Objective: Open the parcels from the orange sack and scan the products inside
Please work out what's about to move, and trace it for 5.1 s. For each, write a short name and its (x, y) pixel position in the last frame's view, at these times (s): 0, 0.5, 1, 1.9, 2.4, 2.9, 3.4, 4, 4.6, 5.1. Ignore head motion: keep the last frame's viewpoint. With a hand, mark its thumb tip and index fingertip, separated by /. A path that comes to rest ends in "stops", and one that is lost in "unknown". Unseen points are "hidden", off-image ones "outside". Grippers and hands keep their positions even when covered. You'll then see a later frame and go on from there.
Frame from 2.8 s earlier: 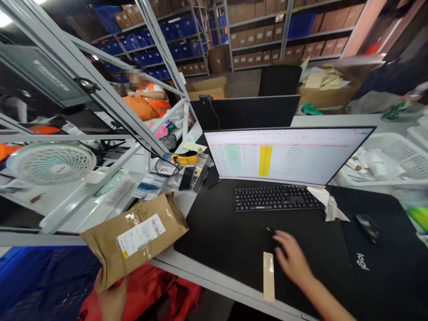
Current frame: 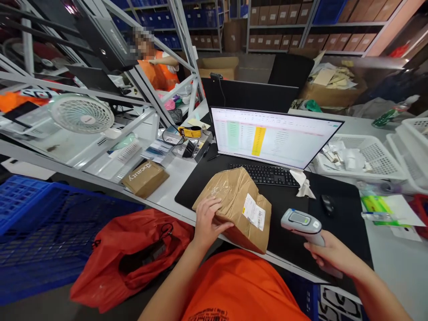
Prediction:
taped cardboard parcel with shipping label: (235, 207) (226, 213) (213, 200) (212, 196) (213, 198) (213, 202) (215, 202) (210, 206) stops
grey barcode scanner: (305, 229) (338, 237) (361, 243) stops
slim black utility knife: (258, 205) (258, 205) (258, 205) (258, 205) (258, 205) (258, 205) (260, 206) (195, 209) (191, 210) (181, 214)
left hand: (233, 224)/(222, 206) (197, 206)/(192, 217) (192, 200)/(179, 196) (223, 208)/(213, 188) (218, 216)/(213, 196) (215, 221)/(217, 204) (198, 232)/(200, 219) (202, 228)/(202, 220) stops

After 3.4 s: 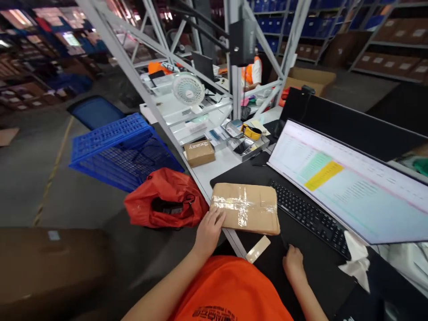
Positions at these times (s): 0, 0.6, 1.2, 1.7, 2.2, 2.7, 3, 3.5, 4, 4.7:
slim black utility knife: (285, 243) (223, 204) (219, 203) (211, 200) (213, 200) (242, 202) (265, 204) (274, 192) (265, 182) (268, 183)
left hand: (218, 223)/(225, 214) (222, 222)/(226, 216) (222, 221)/(227, 215) (221, 220)/(227, 213) (221, 221)/(227, 215) (231, 228)/(230, 207) (229, 230)/(230, 206) (228, 237)/(230, 211) (229, 238)/(224, 224) (229, 228)/(225, 225)
right hand: (291, 255)/(288, 247) (239, 206)/(239, 203) (234, 200)/(240, 204) (232, 200)/(229, 198) (235, 202)/(229, 199) (265, 206)/(256, 200) (288, 210)/(277, 204) (277, 204)/(279, 189) (256, 202)/(267, 191) (253, 197)/(266, 191)

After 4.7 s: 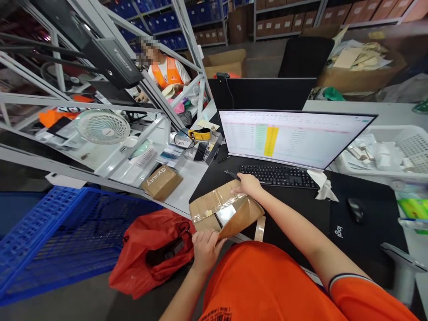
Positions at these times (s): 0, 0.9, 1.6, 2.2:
taped cardboard parcel with shipping label: (226, 212) (226, 207) (231, 220) (229, 216)
slim black utility knife: (232, 175) (237, 168) (238, 168) (258, 189)
left hand: (223, 236)/(218, 236) (256, 206)/(244, 196) (256, 241)/(259, 227) (231, 201)/(226, 182)
right hand: (229, 194)/(238, 181) (231, 185)/(240, 177) (233, 181)/(239, 177) (265, 192)/(257, 190)

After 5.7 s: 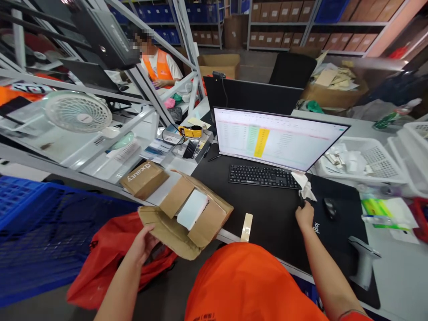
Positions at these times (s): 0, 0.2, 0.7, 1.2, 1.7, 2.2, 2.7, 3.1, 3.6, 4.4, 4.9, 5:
taped cardboard parcel with shipping label: (191, 214) (190, 213) (191, 211) (197, 210) (194, 210) (198, 216) (204, 213) (208, 209) (199, 217) (203, 216) (201, 214) (202, 212)
slim black utility knife: (301, 200) (304, 195) (305, 214) hidden hidden hidden hidden hidden hidden hidden hidden hidden
flat pale blue product box: (192, 209) (192, 209) (192, 209) (192, 209) (192, 209) (192, 209) (192, 209) (192, 209) (211, 192) (197, 201) (202, 198) (202, 197)
left hand: (155, 227)/(158, 222) (159, 223)/(161, 218) (162, 216)/(165, 214) (169, 212)/(169, 212) (162, 220)/(163, 218) (159, 227)/(162, 223) (165, 230)/(170, 220) (175, 219)/(177, 217) (172, 215)/(167, 195) (160, 188)/(158, 190) (192, 193)/(187, 187) (195, 197)/(189, 191)
right hand: (299, 206)/(304, 202) (302, 200)/(308, 196) (307, 220)/(308, 216) (284, 192)/(285, 183) (192, 235)/(189, 230) (223, 245)/(223, 246) (223, 226)/(219, 223) (227, 229)/(222, 226) (196, 225)/(185, 221) (204, 224)/(199, 224) (208, 217)/(204, 217) (208, 217)/(204, 217)

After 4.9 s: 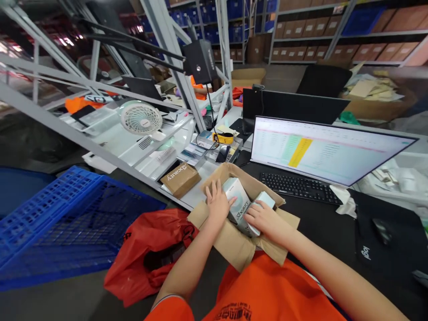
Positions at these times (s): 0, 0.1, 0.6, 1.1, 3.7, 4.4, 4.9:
taped cardboard parcel with shipping label: (242, 217) (242, 215) (242, 217) (242, 217) (242, 217) (242, 217) (234, 211)
flat pale blue product box: (237, 202) (237, 201) (236, 192) (235, 193) (301, 230) stops
thick pale blue product box: (263, 203) (262, 204) (256, 206) (361, 228) (343, 252) stops
white printed packet: hidden hidden hidden (252, 208) (248, 198) (279, 202) (371, 249)
small bottle with white cap: (259, 220) (259, 220) (259, 220) (259, 220) (253, 224) (313, 219) (400, 270)
left hand: (232, 195)/(227, 189) (234, 199)/(227, 193) (230, 205)/(228, 191) (231, 213)/(235, 211) (245, 186)/(244, 188) (272, 192)/(261, 195) (271, 243)/(258, 220)
right hand: (253, 220)/(249, 220) (252, 220)/(247, 220) (244, 227)/(242, 227) (354, 249)/(381, 237) (248, 224)/(250, 220) (297, 225)/(293, 219) (381, 266)/(384, 268)

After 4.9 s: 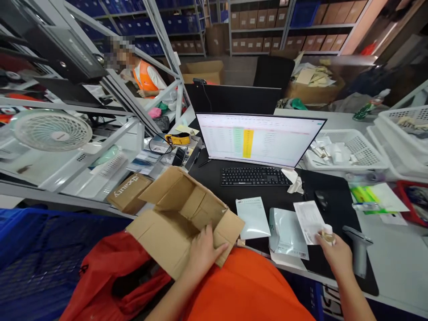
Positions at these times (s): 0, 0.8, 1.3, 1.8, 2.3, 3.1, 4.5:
taped cardboard parcel with shipping label: (184, 218) (162, 196) (165, 198) stops
grey barcode scanner: (359, 249) (359, 249) (359, 249) (362, 245) (360, 267) (328, 264) (269, 228)
small bottle with white cap: (327, 235) (334, 245) stops
left hand: (223, 241)/(211, 221) (198, 218)/(187, 208) (239, 229)/(236, 221) (248, 226)/(244, 221) (246, 231)/(236, 220) stops
right hand: (316, 234)/(319, 235) (322, 238)/(324, 243) (339, 251)/(348, 248) (352, 244)/(355, 245) (349, 274)/(350, 269) (317, 271)/(323, 272) (266, 239)/(268, 235)

